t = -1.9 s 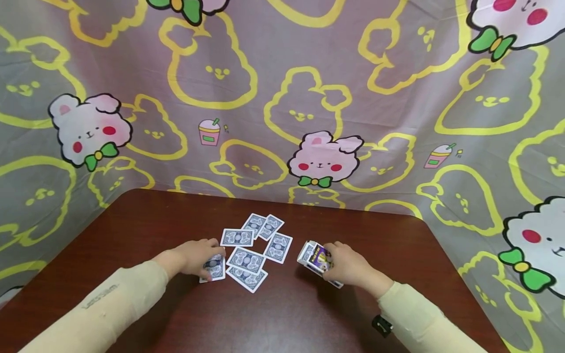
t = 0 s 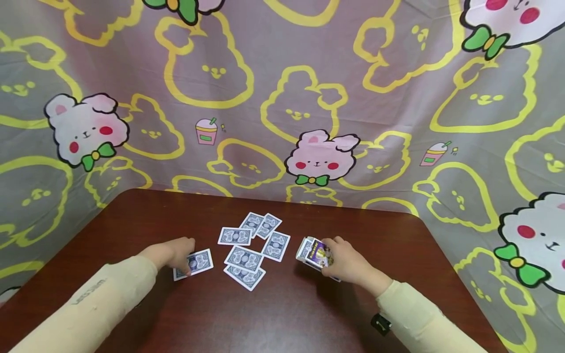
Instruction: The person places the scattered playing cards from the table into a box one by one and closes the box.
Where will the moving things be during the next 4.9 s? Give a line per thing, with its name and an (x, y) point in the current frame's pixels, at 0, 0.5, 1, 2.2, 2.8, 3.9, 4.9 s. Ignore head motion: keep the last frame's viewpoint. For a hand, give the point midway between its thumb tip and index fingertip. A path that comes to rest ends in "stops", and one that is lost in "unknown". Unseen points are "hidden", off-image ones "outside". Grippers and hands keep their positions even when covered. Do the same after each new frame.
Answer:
purple playing card box: (319, 257) (321, 257) (319, 256) (312, 255) (310, 256) (308, 253) (303, 255)
blue-backed playing card: (193, 265) (191, 266) (202, 250) (280, 245) (281, 250) (284, 248) (289, 251)
left hand: (189, 266) (186, 268) (201, 257) (280, 240) (282, 243) (281, 236) (287, 245)
right hand: (323, 258) (325, 259) (324, 258) (313, 258) (312, 259) (309, 256) (303, 257)

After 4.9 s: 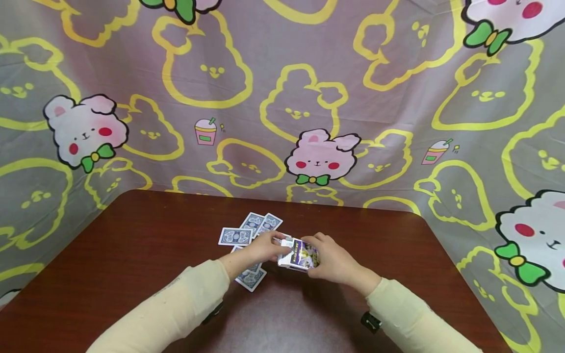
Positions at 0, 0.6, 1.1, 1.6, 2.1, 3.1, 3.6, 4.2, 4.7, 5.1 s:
blue-backed playing card: (241, 256) (241, 256) (241, 256) (246, 259) (243, 260) (241, 260) (250, 250) (264, 251) (270, 253) (271, 255)
left hand: (288, 246) (290, 249) (277, 237) (244, 253) (243, 260) (241, 252) (249, 246) (263, 246) (268, 249) (270, 250)

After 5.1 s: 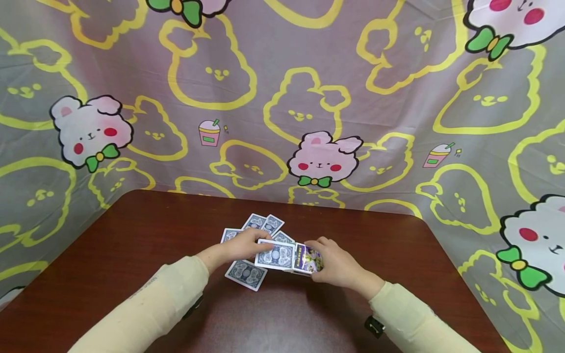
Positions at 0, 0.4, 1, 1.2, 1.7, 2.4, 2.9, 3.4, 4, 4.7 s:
blue-backed playing card: (275, 255) (278, 256) (282, 258) (284, 258) (287, 255) (287, 254) (289, 257) hidden hidden hidden
left hand: (272, 250) (276, 251) (283, 249) (285, 249) (286, 264) (277, 245) (282, 250) (288, 252) (243, 273) (237, 277)

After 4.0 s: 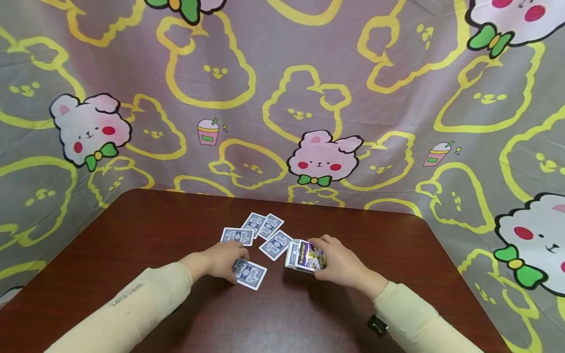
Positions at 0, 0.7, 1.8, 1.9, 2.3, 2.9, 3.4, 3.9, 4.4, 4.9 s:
blue-backed playing card: (247, 273) (242, 275) (271, 248) (271, 249) (272, 248) (275, 254) (277, 256) (281, 254) (284, 255) (285, 256)
left hand: (242, 273) (236, 276) (267, 242) (267, 242) (267, 241) (273, 247) (279, 248) (279, 244) (278, 251) (283, 252)

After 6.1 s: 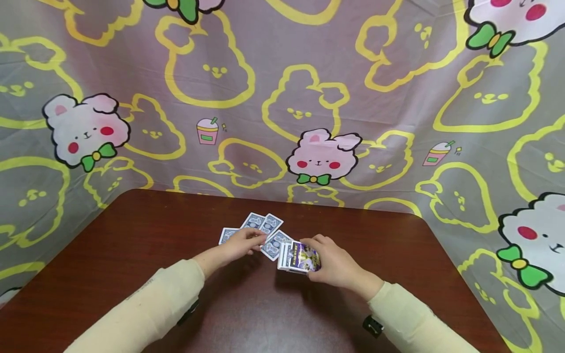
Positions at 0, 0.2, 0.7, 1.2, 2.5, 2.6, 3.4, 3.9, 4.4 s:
blue-backed playing card: (230, 235) (230, 235) (236, 236) (236, 240) (258, 239) (262, 240) (269, 252) (271, 255) (280, 257)
left hand: (264, 239) (247, 237) (236, 238) (229, 242) (250, 233) (254, 234) (265, 242) (269, 244) (276, 243)

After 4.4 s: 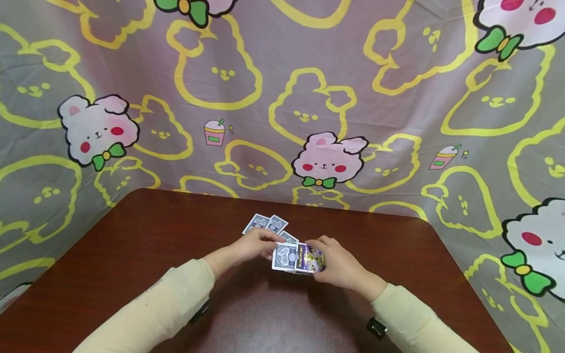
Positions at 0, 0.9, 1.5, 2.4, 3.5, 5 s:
blue-backed playing card: (288, 238) (288, 238) (288, 238) (285, 248) (281, 245) (272, 252)
left hand: (281, 244) (288, 250) (291, 257) (277, 245) (274, 247) (265, 248)

